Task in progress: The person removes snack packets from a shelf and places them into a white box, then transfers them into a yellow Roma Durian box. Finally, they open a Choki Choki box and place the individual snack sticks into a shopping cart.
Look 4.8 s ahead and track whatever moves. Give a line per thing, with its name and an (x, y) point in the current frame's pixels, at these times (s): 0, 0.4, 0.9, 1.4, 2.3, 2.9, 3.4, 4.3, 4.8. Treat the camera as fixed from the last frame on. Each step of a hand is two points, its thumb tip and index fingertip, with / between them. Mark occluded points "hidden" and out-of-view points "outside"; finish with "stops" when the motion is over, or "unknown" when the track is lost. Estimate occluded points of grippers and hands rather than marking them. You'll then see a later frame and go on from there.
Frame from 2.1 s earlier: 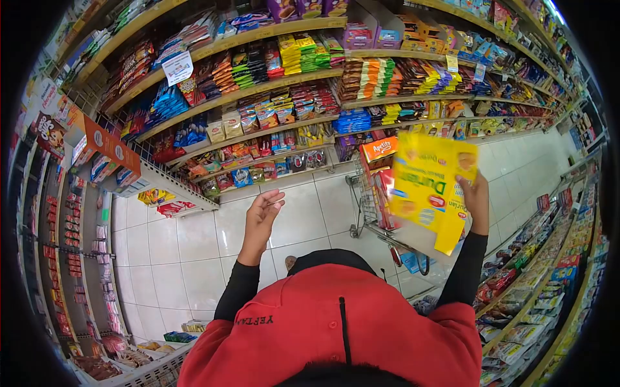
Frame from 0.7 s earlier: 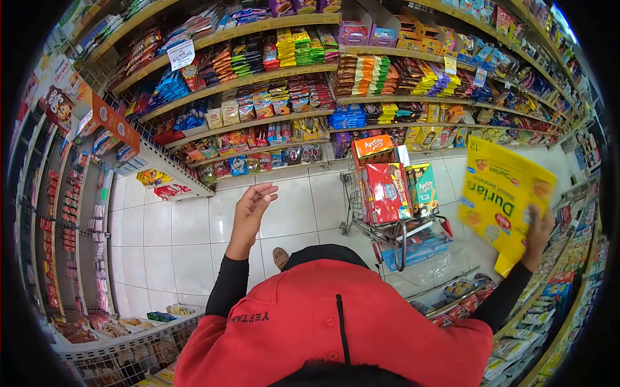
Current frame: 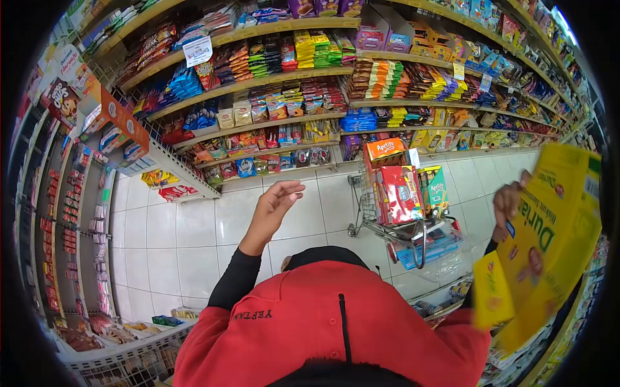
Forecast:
yellow Roma Durian box: (542, 247) (525, 219) (340, 173) (333, 181) (327, 186) (291, 190) (278, 185) (294, 241) (412, 219)
left hand: (296, 196)/(300, 184) (235, 193)/(241, 184) (194, 194)/(200, 189) (193, 197)/(201, 191) (210, 197)/(220, 190) (234, 185)/(248, 182) (238, 191)/(247, 168) (248, 215)/(287, 207) (371, 214)/(387, 193)
right hand: (537, 199)/(523, 185) (446, 146)/(443, 145) (373, 140)/(379, 131) (355, 156)/(364, 149) (364, 164)/(370, 153) (323, 169)/(325, 162) (291, 206)/(295, 188) (319, 222)/(321, 225) (432, 244)/(440, 218)

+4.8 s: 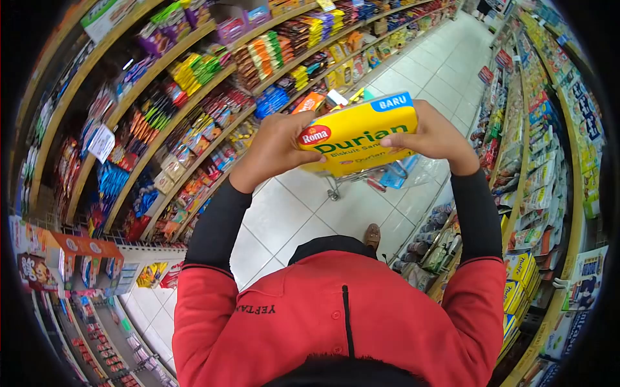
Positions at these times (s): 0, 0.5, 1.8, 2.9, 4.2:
yellow Roma Durian box: (358, 137) (507, 120) (401, 143) (383, 138) (383, 138)
left hand: (318, 158)/(317, 130) (443, 131)/(443, 120) (416, 158)/(425, 131) (267, 178)/(267, 174) (291, 148)/(292, 152)
right hand: (387, 140)/(377, 115) (515, 128)/(513, 121) (404, 131)/(403, 132) (337, 100)/(336, 96) (324, 93)/(330, 83)

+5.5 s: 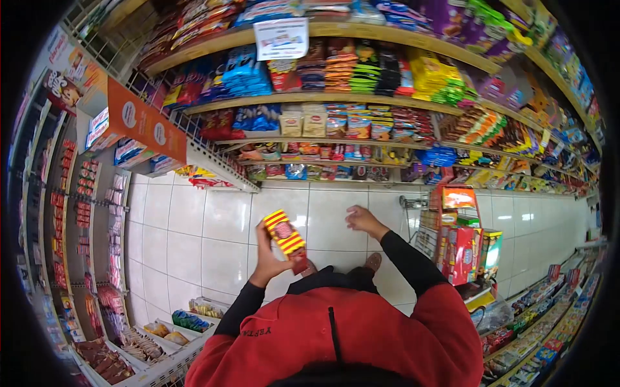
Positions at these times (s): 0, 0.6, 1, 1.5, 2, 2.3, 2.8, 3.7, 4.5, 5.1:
striped Choki Choki box full of sticks: (286, 240) (245, 216) (247, 201) (249, 217) (319, 226) (371, 238) (435, 227) (474, 246) (444, 264) (418, 263)
worn striped Choki Choki box: hidden hidden (326, 160) (334, 190) (479, 237) (485, 248) (486, 248) (483, 271) stops
left hand: (301, 257)/(271, 219) (253, 217)/(229, 203) (255, 200)/(233, 187) (257, 224)/(236, 199) (321, 244)/(310, 196) (375, 255)/(369, 209) (437, 247)/(428, 198) (460, 261)/(491, 225) (450, 243)/(444, 255) (433, 252)/(427, 264)
right hand: (346, 219)/(346, 211) (326, 155)/(329, 151) (327, 151)/(328, 150) (336, 195)/(338, 192) (475, 259)/(476, 259) (482, 262)/(485, 262) (485, 262)/(496, 259) (478, 270)/(497, 243) (484, 303)/(491, 277) (464, 279)/(469, 266)

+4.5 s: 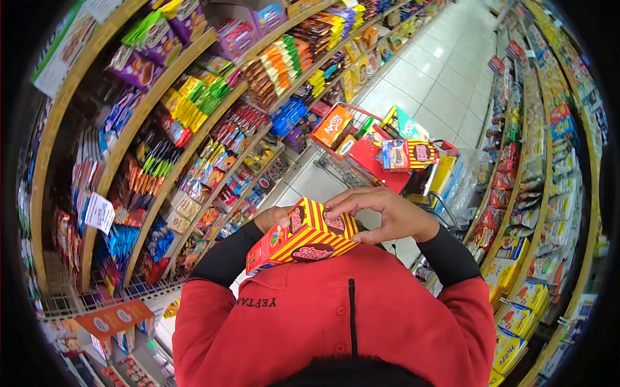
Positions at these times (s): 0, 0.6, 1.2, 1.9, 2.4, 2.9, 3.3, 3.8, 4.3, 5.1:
striped Choki Choki box full of sticks: (302, 235) (264, 266) (252, 279) (253, 278) (233, 271) (254, 249) (248, 257) (249, 258) (261, 254) (292, 229)
left hand: (308, 202)/(315, 214) (279, 239)/(295, 245) (255, 252)/(281, 253) (235, 265)/(272, 255) (206, 250)/(239, 229) (209, 198)/(216, 192) (228, 216)/(227, 216) (218, 227)/(207, 220) (247, 244)/(223, 208) (276, 254)/(259, 225)
right hand: (358, 242)/(332, 217) (287, 258)/(274, 247) (295, 288)/(274, 268) (265, 252)/(263, 250) (273, 288)/(259, 250) (253, 208)/(255, 201) (258, 226)/(248, 201) (258, 252)/(243, 205) (276, 245)/(295, 208) (340, 237)/(342, 228)

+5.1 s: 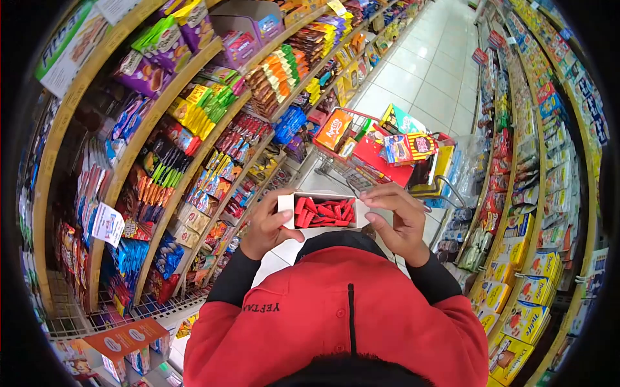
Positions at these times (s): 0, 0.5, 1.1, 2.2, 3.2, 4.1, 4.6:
striped Choki Choki box full of sticks: (324, 211) (362, 164) (393, 156) (334, 212) (297, 227) (305, 219) (309, 232)
left hand: (306, 242)/(291, 209) (352, 185)/(349, 162) (380, 165)/(361, 143) (343, 205)/(333, 192) (308, 227)/(302, 207) (313, 240)/(293, 206) (315, 247)/(303, 217)
right hand: (370, 211)/(372, 201) (455, 152)/(455, 140) (418, 140)/(412, 126) (354, 190)/(344, 180) (315, 206)/(309, 199) (317, 223)/(306, 209) (323, 234)/(313, 224)

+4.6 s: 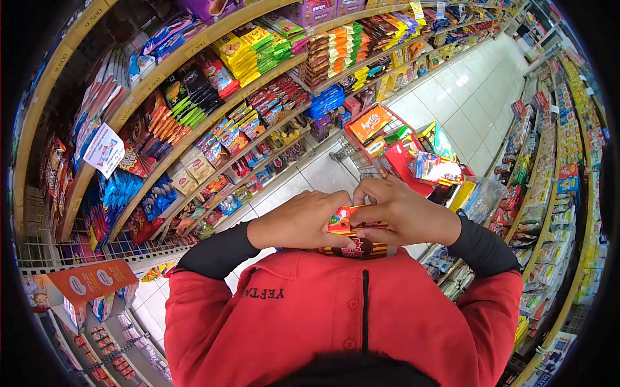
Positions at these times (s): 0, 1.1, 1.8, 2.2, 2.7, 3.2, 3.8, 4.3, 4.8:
striped Choki Choki box full of sticks: (349, 230) (349, 226) (340, 238) (349, 238) (369, 192) (362, 201) (361, 211) (358, 216) (364, 217)
left hand: (350, 248)/(344, 211) (350, 249)/(338, 206) (344, 257)/(353, 245) (353, 265)/(362, 257) (355, 208)/(350, 173) (363, 188)/(363, 165) (366, 212)/(356, 185) (365, 217)/(350, 193) (367, 223)/(355, 194)
right hand: (365, 238)/(358, 225) (374, 228)/(380, 213) (399, 271)/(418, 268) (403, 289)/(420, 292) (422, 212)/(413, 166) (409, 168)/(413, 160) (394, 182)/(397, 172) (394, 188)/(399, 176) (403, 198)/(405, 179)

